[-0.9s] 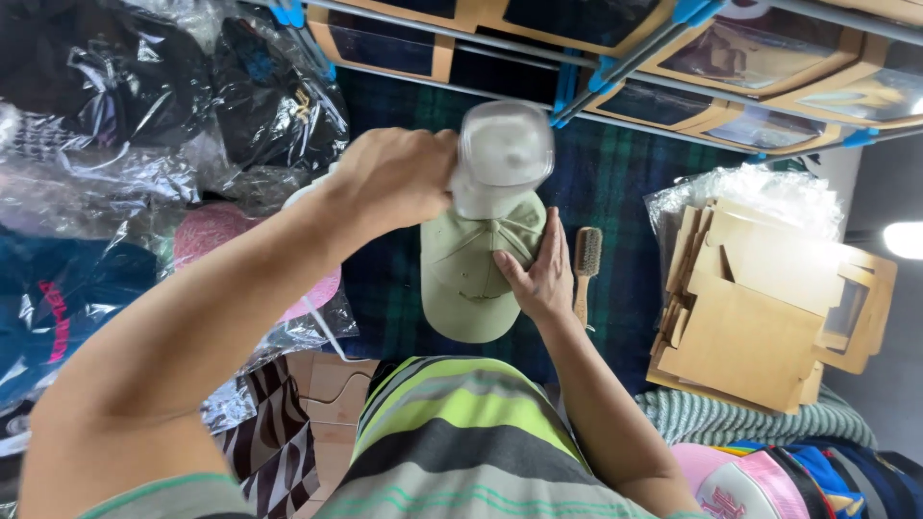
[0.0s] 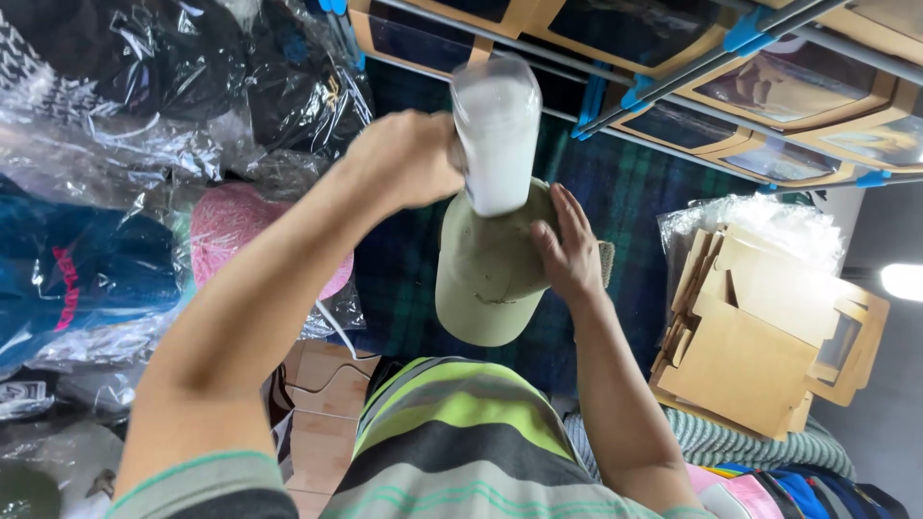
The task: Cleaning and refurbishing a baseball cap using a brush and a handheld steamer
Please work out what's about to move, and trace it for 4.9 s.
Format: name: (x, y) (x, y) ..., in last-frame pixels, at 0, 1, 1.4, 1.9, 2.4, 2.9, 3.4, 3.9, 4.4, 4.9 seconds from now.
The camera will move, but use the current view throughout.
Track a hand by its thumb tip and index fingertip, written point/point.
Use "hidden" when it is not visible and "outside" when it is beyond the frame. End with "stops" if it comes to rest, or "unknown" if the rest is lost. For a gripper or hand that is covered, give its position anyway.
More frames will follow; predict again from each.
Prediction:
white handheld steamer: (495, 137) (426, 140) (435, 139) (540, 159) (565, 168) (526, 160) (584, 143) (427, 127) (459, 183) (501, 186)
left hand: (468, 173)/(445, 154) (409, 175)/(394, 169) (423, 185)/(386, 167) (470, 175)/(478, 153) (504, 185)/(501, 163) (480, 188)/(467, 161) (534, 158)/(520, 148) (404, 154)/(387, 156) (432, 221)/(417, 209) (450, 212)/(443, 196)
right hand: (535, 227)/(555, 188) (560, 196)/(552, 183) (561, 219)/(567, 197) (549, 241)/(570, 210) (521, 256)/(568, 214) (517, 255)/(567, 213) (525, 256)/(569, 214) (532, 252)/(568, 212) (532, 224)/(537, 193) (537, 224)/(537, 195)

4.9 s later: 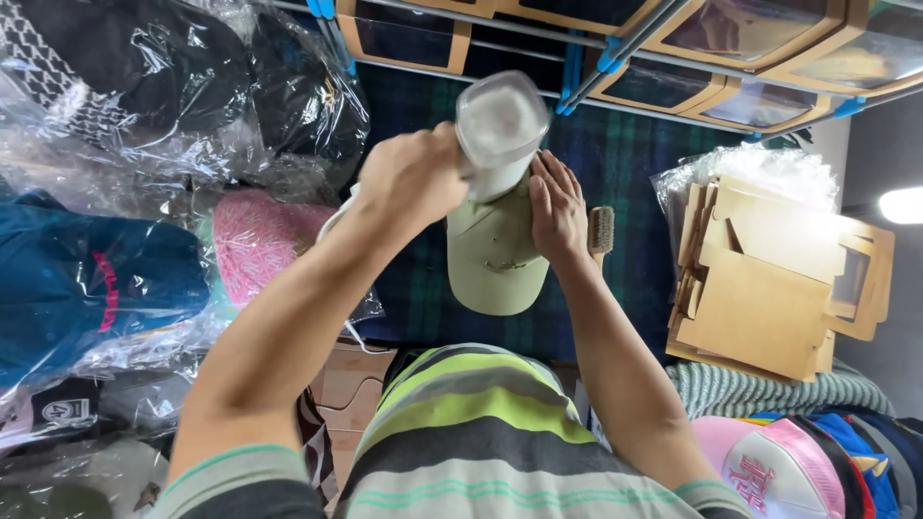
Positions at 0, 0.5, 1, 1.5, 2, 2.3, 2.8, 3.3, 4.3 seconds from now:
white handheld steamer: (498, 137) (397, 221) (394, 217) (390, 212) (420, 161) (508, 123) (517, 121) (393, 219) (489, 241)
light green baseball cap: (499, 239) (495, 220) (494, 210) (494, 211) (497, 215) (495, 230) (494, 230) (493, 210) (558, 195)
left hand: (454, 166)/(445, 155) (405, 251)/(399, 268) (402, 250)/(395, 259) (400, 239)/(392, 246) (409, 200)/(386, 209) (468, 165)/(453, 153) (467, 154)/(462, 144) (405, 245)/(397, 258) (526, 278)/(501, 247)
right hand: (536, 181)/(533, 156) (550, 176)/(538, 153) (549, 176)/(539, 150) (549, 178)/(540, 151) (539, 179)/(536, 150) (542, 180)/(536, 152) (541, 180)/(536, 153) (545, 177)/(536, 148) (504, 329)/(516, 268)

